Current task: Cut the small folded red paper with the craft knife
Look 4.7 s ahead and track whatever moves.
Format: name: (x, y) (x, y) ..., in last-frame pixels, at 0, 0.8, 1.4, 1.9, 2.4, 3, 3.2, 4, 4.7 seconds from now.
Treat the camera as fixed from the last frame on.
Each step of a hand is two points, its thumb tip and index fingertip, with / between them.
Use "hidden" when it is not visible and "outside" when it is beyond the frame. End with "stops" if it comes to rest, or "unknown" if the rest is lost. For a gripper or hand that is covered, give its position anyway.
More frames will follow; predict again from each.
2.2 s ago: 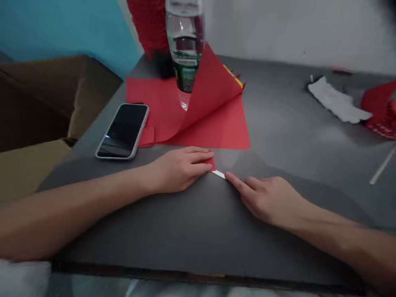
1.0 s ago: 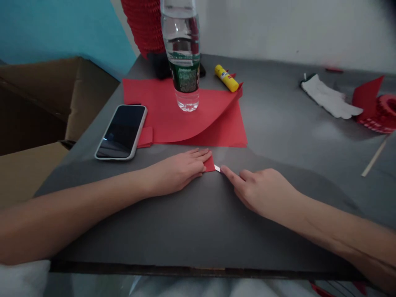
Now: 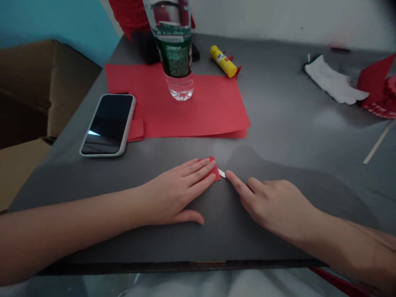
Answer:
small folded red paper: (214, 169) (214, 170) (214, 170) (214, 170) (214, 170) (205, 169) (210, 170) (212, 169) (217, 171)
craft knife: (225, 175) (224, 171) (224, 169) (220, 164) (219, 155) (247, 186) (242, 192) (230, 187) (232, 185)
right hand: (249, 194)/(228, 175) (250, 188)/(228, 172) (249, 185)/(229, 168) (242, 179)/(225, 164) (239, 172)/(224, 155) (267, 210)/(251, 184) (262, 219)/(247, 194) (247, 210)/(235, 187) (247, 209)/(236, 185)

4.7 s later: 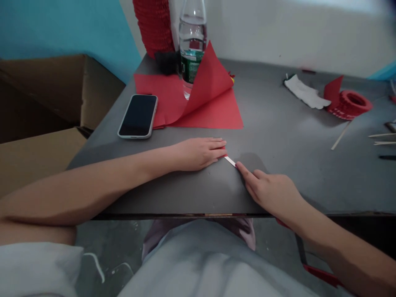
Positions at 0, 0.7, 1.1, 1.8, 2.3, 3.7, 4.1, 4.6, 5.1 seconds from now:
small folded red paper: (223, 152) (222, 149) (222, 149) (217, 161) (217, 162) (219, 160) (219, 160) (219, 165) (221, 166)
craft knife: (235, 164) (232, 162) (231, 158) (232, 171) (229, 166) (229, 163) (229, 163) (235, 167) (254, 176)
left hand: (218, 160)/(227, 154) (216, 161)/(227, 155) (216, 161)/(227, 155) (215, 190)/(226, 167) (215, 192)/(225, 167) (215, 194)/(227, 165) (215, 194)/(227, 165) (215, 172)/(226, 159) (219, 164)/(225, 166)
right hand: (248, 181)/(238, 165) (249, 177)/(236, 163) (245, 172)/(233, 158) (252, 186)/(236, 172) (248, 179)/(232, 165) (248, 176)/(233, 163) (249, 175)/(233, 163) (250, 177)/(233, 164) (268, 181)/(246, 175)

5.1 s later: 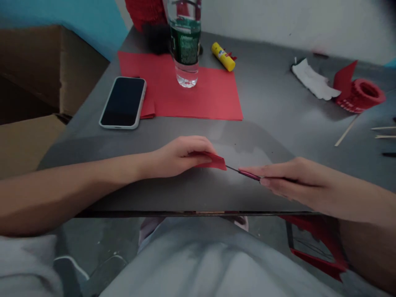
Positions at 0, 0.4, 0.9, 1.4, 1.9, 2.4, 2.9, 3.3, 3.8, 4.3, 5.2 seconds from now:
small folded red paper: (213, 162) (205, 151) (209, 154) (210, 155) (210, 152) (212, 153) (208, 151) (209, 151) (209, 151) (210, 152) (209, 157)
craft knife: (249, 174) (255, 168) (230, 175) (229, 172) (225, 172) (225, 172) (221, 164) (224, 166) (219, 156) (216, 148) (256, 138)
left hand: (211, 160)/(218, 162) (202, 149)/(209, 140) (204, 163)/(214, 152) (207, 161)/(215, 153) (204, 162)/(215, 161) (206, 162)/(214, 161) (204, 162)/(211, 160) (203, 162)/(213, 159) stops
right hand: (264, 180)/(241, 172) (267, 175)/(249, 166) (248, 191)/(234, 175) (246, 189)/(234, 173) (243, 192)/(230, 173) (247, 192)/(230, 172) (241, 182)/(225, 164) (245, 186)/(228, 166) (238, 171)/(223, 155) (232, 163)/(219, 147) (261, 145)/(257, 136)

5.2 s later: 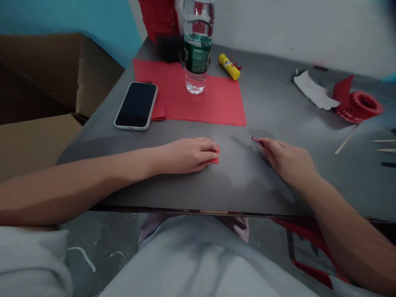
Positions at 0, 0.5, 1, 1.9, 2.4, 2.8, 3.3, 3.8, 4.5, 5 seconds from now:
craft knife: (259, 143) (234, 158) (227, 161) (230, 166) (236, 171) (233, 167) (234, 166) (232, 167) (233, 170) (244, 164)
right hand: (264, 150)/(260, 141) (239, 168)/(232, 159) (234, 172)/(228, 158) (240, 181)/(232, 165) (247, 184)/(238, 169) (241, 180)/(233, 166) (243, 180)/(236, 164) (241, 181)/(233, 166) (245, 185)/(236, 168) (250, 175)/(244, 160)

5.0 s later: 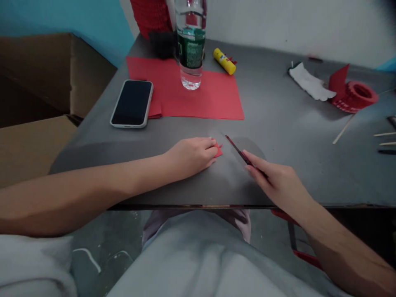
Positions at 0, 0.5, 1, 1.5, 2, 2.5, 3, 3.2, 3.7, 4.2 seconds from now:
small folded red paper: (218, 151) (218, 151) (219, 151) (219, 151) (219, 151) (218, 150) (217, 152) (214, 151) (212, 149) (206, 146)
craft knife: (244, 157) (231, 160) (230, 161) (229, 162) (229, 162) (230, 163) (260, 155) (260, 160) (272, 142) (247, 135)
left hand: (216, 159)/(214, 153) (216, 158)/(215, 153) (217, 158)/(216, 153) (217, 159)/(216, 153) (217, 159)/(216, 153) (216, 158)/(215, 152) (216, 157)/(215, 152) (210, 158)/(220, 151) (214, 158)/(215, 153) (211, 156)/(226, 126)
right hand: (250, 168)/(244, 153) (239, 172)/(232, 155) (239, 174)/(232, 158) (239, 176)/(231, 160) (242, 180)/(232, 162) (248, 184)/(234, 163) (267, 171)/(261, 150) (268, 162)/(257, 161) (274, 147)/(271, 140) (249, 144)/(245, 136)

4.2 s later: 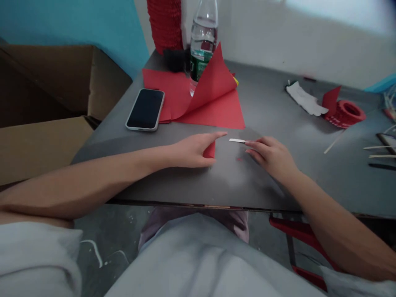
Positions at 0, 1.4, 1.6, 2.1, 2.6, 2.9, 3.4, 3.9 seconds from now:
small folded red paper: (210, 150) (205, 145) (202, 142) (203, 130) (202, 118) (178, 89) (169, 110) (170, 115)
craft knife: (247, 143) (268, 145) stops
smartphone in pale case: (145, 110) (145, 110) (145, 110) (145, 110) (145, 110) (149, 107) (150, 102) (154, 107)
left hand: (214, 160)/(229, 133) (214, 148)/(210, 158) (212, 150)/(212, 153) (199, 134)/(210, 118) (200, 134)/(198, 97) (164, 124)/(146, 91) (156, 114)/(145, 94) (162, 122)/(150, 100)
right hand: (249, 151)/(245, 144) (212, 131)/(210, 137) (208, 135)/(205, 135) (209, 127)/(207, 125) (206, 112)/(207, 115) (186, 84)/(184, 82) (172, 105)/(171, 95) (203, 104)/(203, 107)

